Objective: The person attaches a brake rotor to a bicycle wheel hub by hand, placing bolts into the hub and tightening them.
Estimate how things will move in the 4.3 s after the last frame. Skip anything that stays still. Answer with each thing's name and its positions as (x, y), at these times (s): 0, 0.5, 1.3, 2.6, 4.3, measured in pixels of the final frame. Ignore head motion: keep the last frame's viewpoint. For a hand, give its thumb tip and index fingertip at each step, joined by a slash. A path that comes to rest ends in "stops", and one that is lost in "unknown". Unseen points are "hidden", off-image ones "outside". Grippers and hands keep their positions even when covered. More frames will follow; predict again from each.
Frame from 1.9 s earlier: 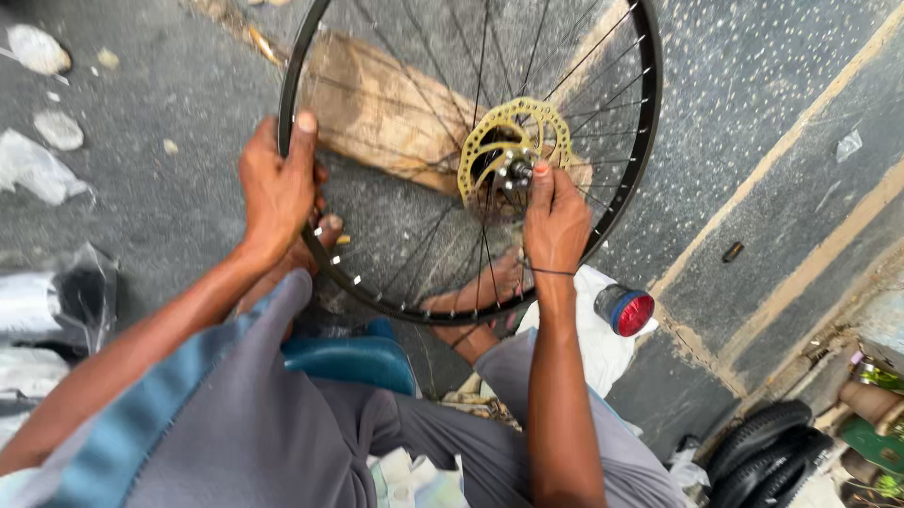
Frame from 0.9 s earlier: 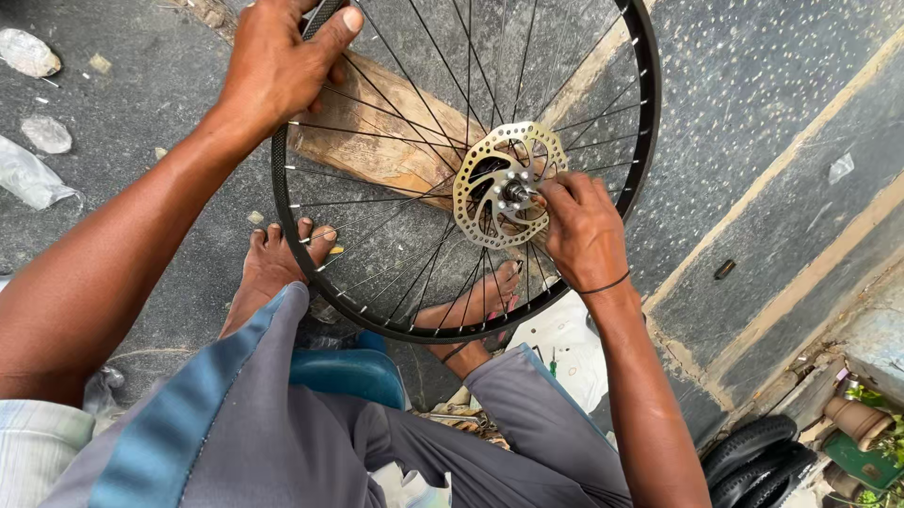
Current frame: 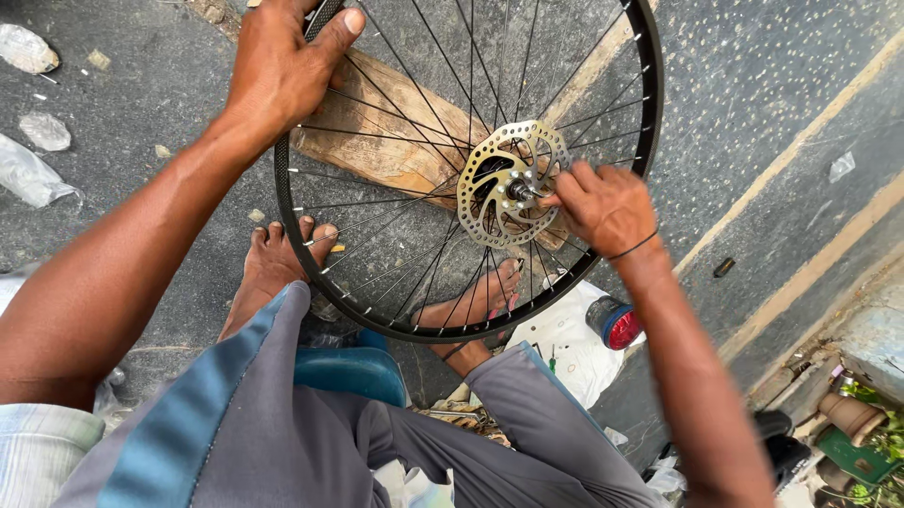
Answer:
black spoked bicycle wheel with brake rotor: (487, 167) (498, 169) (487, 178) (504, 180) (490, 174)
left hand: (363, 18)/outside (337, 74)/(315, 66) (342, 53)/(326, 45) (357, 50)/(342, 49) outside
right hand: (545, 196)/(571, 192) (558, 198)/(561, 205) (549, 207)/(552, 200) (598, 236)/(627, 212) (558, 199)/(574, 186)

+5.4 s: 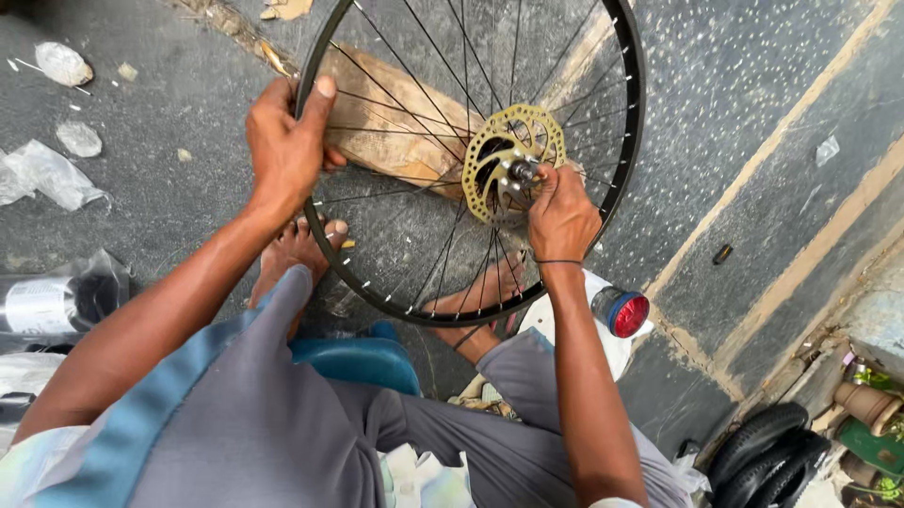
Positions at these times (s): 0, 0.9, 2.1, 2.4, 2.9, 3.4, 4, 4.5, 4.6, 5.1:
black spoked bicycle wheel with brake rotor: (484, 148) (480, 163) (532, 256) (503, 240) (523, 181) (500, 199) (515, 181) (502, 194) stops
left hand: (329, 84)/(318, 112) (320, 95)/(314, 125) (655, 396)/(718, 371) (660, 261)/(677, 209) (365, 102)/(341, 124) (364, 71)/(344, 94) (334, 137)/(331, 157) (333, 117)/(331, 146) stops
right hand: (542, 166)/(549, 181) (540, 194)/(540, 186) (577, 292)/(585, 283) (585, 253)/(602, 223) (582, 192)/(582, 186) (549, 212)/(563, 217) (567, 180)/(563, 205) (554, 222)/(554, 216) (552, 223)/(551, 216) (548, 220)/(548, 210)

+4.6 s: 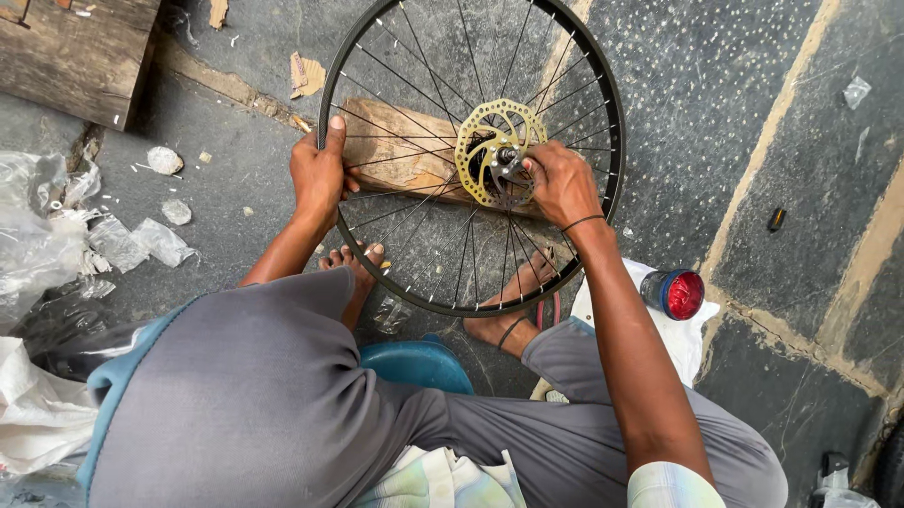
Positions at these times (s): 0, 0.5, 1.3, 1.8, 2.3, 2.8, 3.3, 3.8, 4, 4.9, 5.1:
black spoked bicycle wheel with brake rotor: (482, 151) (479, 153) (478, 141) (484, 148) (483, 152) (482, 149) (475, 155) (476, 158) (478, 159) (474, 166) (473, 168)
small metal hex key: hidden hidden (523, 151) (526, 153) (518, 150) (524, 148) (519, 160) (518, 164) (522, 168) (521, 179) (520, 180)
left hand: (336, 117)/(346, 143) (335, 118)/(344, 142) (318, 107)/(287, 113) (359, 48)/(358, 78) (332, 156)/(343, 173) (333, 115)/(342, 137) (332, 124)/(343, 138) (343, 85)/(327, 94) (370, 45)/(356, 54) (373, 58)/(369, 52) (369, 64)/(362, 56)
right hand: (527, 161)/(527, 158) (524, 161)/(524, 155) (539, 142)/(555, 144) (533, 145)/(557, 146) (535, 143)/(546, 147) (529, 142)/(531, 144) (527, 155)/(524, 153) (524, 163)/(520, 156) (531, 166)/(522, 160) (524, 175)/(543, 155) (521, 176)/(540, 158)

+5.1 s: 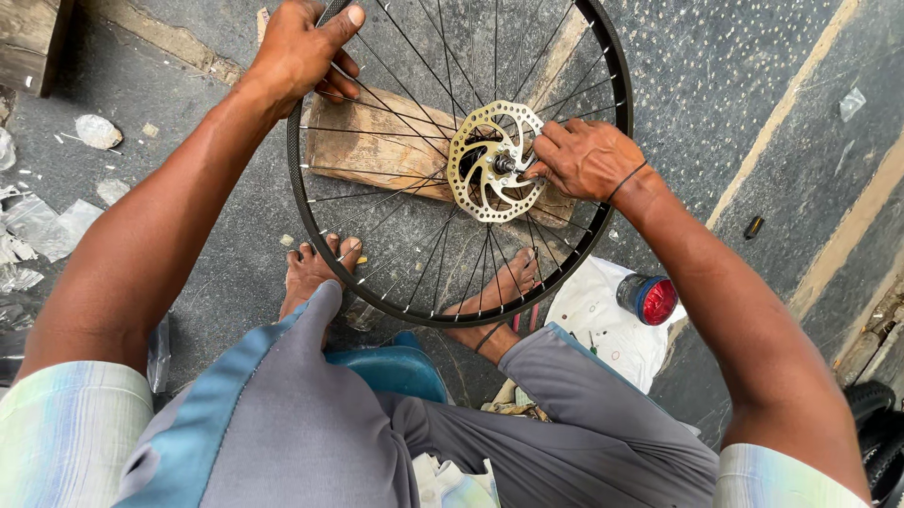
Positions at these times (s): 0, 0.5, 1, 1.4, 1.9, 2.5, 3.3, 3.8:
left hand: (355, 15)/outside (310, 113)/(305, 131) (312, 139)/(317, 165) (307, 115)/(311, 143) (314, 98)/(319, 130) (321, 101)/(323, 135) (319, 99)/(319, 132) (307, 106)/(309, 134)
right hand: (527, 170)/(549, 151) (522, 167)/(539, 184) (531, 149)/(536, 152) (535, 158)/(532, 148) (545, 175)/(526, 160) (558, 174)/(540, 172) (536, 182)/(542, 170) (530, 174)/(528, 173)

